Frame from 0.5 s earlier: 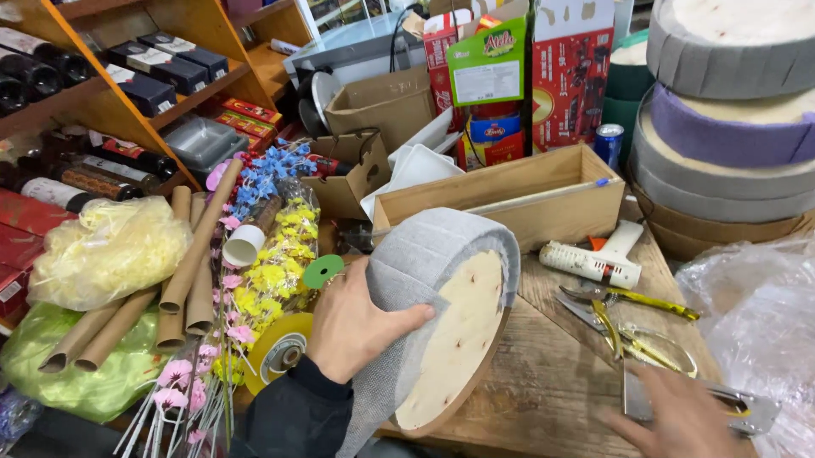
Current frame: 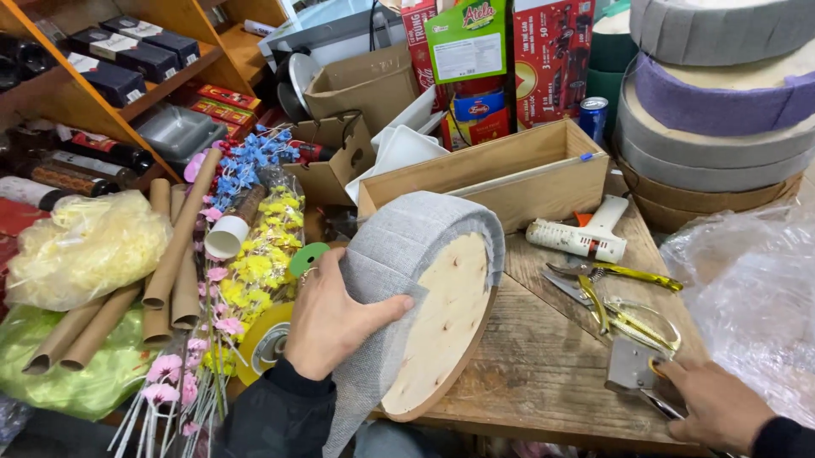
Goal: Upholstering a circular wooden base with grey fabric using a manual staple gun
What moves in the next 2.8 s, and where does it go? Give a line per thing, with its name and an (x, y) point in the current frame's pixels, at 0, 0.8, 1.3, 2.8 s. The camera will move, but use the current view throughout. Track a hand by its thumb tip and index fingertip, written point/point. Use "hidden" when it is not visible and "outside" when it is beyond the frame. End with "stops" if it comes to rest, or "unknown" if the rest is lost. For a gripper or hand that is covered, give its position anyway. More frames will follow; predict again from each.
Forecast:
round wooden base with grey fabric: (427, 303) (422, 305) (415, 300) (469, 311)
metal staple gun: (652, 379) (444, 327) (424, 323) (700, 367)
left hand: (406, 301)/(344, 252) (402, 318)/(337, 262) (395, 324)/(332, 266) (482, 300)/(468, 292)
right hand: (658, 437)/(656, 371) (449, 359)/(443, 330) (411, 345)/(410, 330) (606, 415)/(627, 387)

